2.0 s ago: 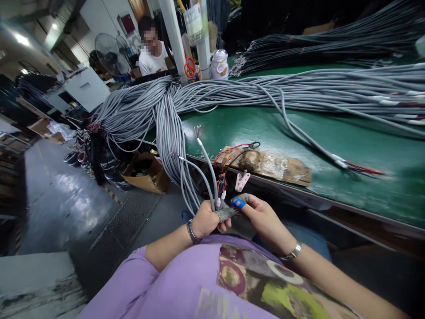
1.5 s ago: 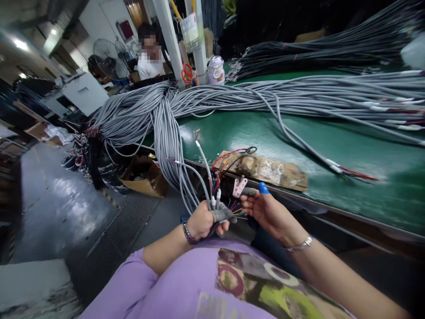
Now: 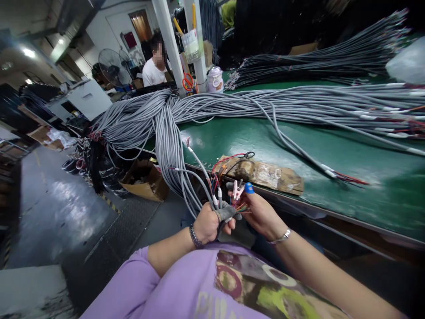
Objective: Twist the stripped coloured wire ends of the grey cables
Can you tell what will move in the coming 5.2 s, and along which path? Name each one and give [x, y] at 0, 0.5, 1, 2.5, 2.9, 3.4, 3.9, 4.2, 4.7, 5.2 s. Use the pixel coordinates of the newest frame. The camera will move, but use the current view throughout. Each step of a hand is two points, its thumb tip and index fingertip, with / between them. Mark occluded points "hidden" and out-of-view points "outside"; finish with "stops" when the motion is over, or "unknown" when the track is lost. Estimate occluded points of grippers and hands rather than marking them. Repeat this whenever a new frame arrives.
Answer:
left hand: [236, 208]/[233, 216] [236, 207]/[234, 215] [237, 215]/[233, 227] [241, 207]/[238, 217] [236, 211]/[232, 222] [235, 203]/[234, 213] [234, 208]/[232, 217] [240, 216]/[235, 226] [236, 212]/[235, 222] [238, 219]/[235, 230]
right hand: [244, 183]/[233, 193] [245, 181]/[232, 189] [235, 210]/[236, 212] [244, 180]/[234, 193] [247, 181]/[234, 191] [246, 183]/[234, 195] [253, 185]/[235, 196] [235, 211]/[237, 217] [244, 209]/[240, 210] [232, 213]/[236, 219]

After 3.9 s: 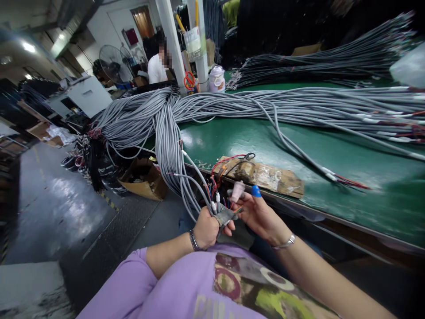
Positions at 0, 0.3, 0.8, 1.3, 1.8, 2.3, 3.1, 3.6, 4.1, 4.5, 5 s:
left hand: [234, 209]/[231, 218] [239, 217]/[234, 227] [236, 214]/[234, 223] [238, 220]/[234, 231] [227, 207]/[228, 216] [232, 212]/[230, 221] [235, 209]/[232, 214] [240, 209]/[236, 216] [235, 211]/[233, 218] stops
right hand: [254, 186]/[235, 197] [235, 213]/[236, 218] [243, 210]/[239, 211] [231, 215]/[236, 220] [234, 210]/[237, 216] [230, 209]/[235, 215] [242, 184]/[231, 197] [241, 182]/[234, 195] [241, 187]/[234, 194] [243, 186]/[237, 193] [246, 183]/[236, 190]

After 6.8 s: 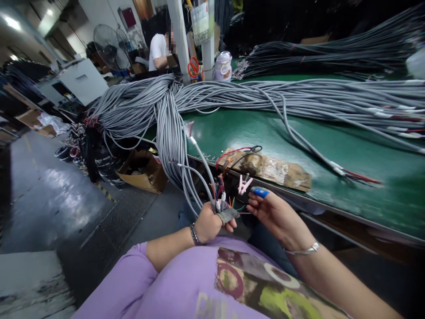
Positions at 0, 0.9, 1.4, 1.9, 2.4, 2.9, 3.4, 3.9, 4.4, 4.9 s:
bunch of grey cables with stripped coloured ends: [218, 202] [223, 200] [216, 194] [219, 195] [219, 199] [227, 201] [224, 203] [214, 198] [219, 201] [215, 200]
left hand: [238, 210]/[234, 219] [245, 207]/[238, 221] [237, 198]/[235, 208] [239, 197]/[239, 207] [239, 203]/[237, 211] [252, 216]/[242, 225] [247, 213]/[241, 221] [235, 201]/[231, 210] [240, 209]/[236, 218] [234, 203]/[232, 213]
right hand: [253, 189]/[256, 192] [237, 202]/[240, 207] [260, 179]/[245, 189] [252, 176]/[237, 189] [259, 181]/[238, 192] [238, 203]/[238, 210] [238, 206]/[242, 213] [239, 202]/[243, 207] [230, 203]/[231, 209] [236, 199]/[242, 208]

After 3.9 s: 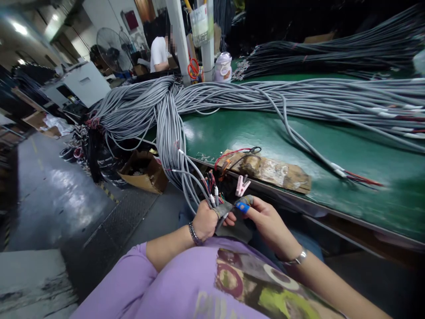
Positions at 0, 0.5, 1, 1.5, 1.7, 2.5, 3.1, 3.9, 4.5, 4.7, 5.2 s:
bunch of grey cables with stripped coloured ends: [212, 199] [217, 203] [214, 201] [214, 195] [217, 193] [216, 199] [218, 197] [224, 205] [217, 201] stops
left hand: [233, 202]/[230, 211] [239, 210]/[235, 219] [233, 204]/[231, 214] [237, 201]/[234, 209] [241, 199]/[238, 206] [238, 204]/[236, 212] [241, 198]/[237, 206] [246, 216]/[239, 225] [236, 205]/[234, 218] stops
right hand: [237, 203]/[242, 209] [228, 204]/[229, 210] [234, 201]/[240, 209] [247, 182]/[239, 194] [250, 178]/[237, 192] [249, 177]/[240, 185] [248, 178]/[233, 187] [234, 207]/[234, 212] [239, 209]/[241, 210] [237, 209]/[238, 211] [233, 206]/[241, 211]

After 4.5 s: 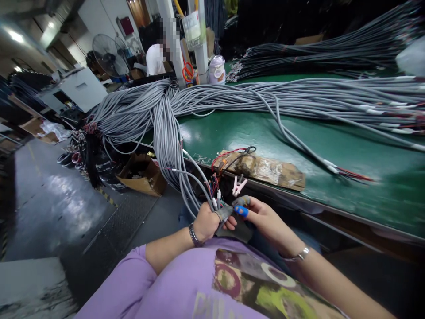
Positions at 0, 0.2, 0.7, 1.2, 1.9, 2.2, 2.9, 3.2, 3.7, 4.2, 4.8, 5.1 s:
left hand: [234, 205]/[232, 218] [234, 207]/[232, 219] [232, 207]/[231, 221] [228, 202]/[228, 212] [241, 200]/[241, 208] [237, 205]/[237, 214] [238, 198]/[238, 207] [238, 201]/[238, 210] [232, 205]/[234, 215] [235, 212]/[234, 210] [239, 206]/[238, 203] [236, 206]/[236, 204]
right hand: [236, 209]/[238, 210] [234, 209]/[235, 211] [230, 206]/[238, 211] [237, 203]/[239, 206] [242, 178]/[232, 190] [252, 176]/[234, 185] [247, 176]/[229, 188] [245, 176]/[234, 182] [235, 203]/[238, 206] [235, 201]/[237, 205] [244, 176]/[233, 189] [250, 176]/[236, 187]

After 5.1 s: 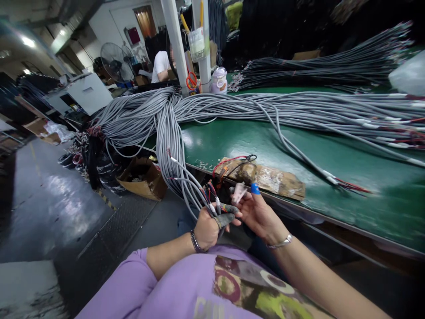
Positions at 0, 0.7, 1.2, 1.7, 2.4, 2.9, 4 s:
bunch of grey cables with stripped coloured ends: [213, 207] [220, 217] [222, 221] [220, 220] [215, 213] [208, 207] [212, 212]
left hand: [236, 213]/[237, 211] [244, 230]/[243, 226] [246, 240]/[245, 229] [242, 233]/[244, 225] [236, 225]/[231, 232] [228, 207]/[225, 217] [230, 220]/[228, 227]
right hand: [251, 184]/[237, 194] [245, 221]/[241, 219] [240, 227]/[237, 220] [237, 224]/[238, 227] [231, 218]/[232, 217] [232, 211]/[239, 219] [226, 216]/[229, 214]

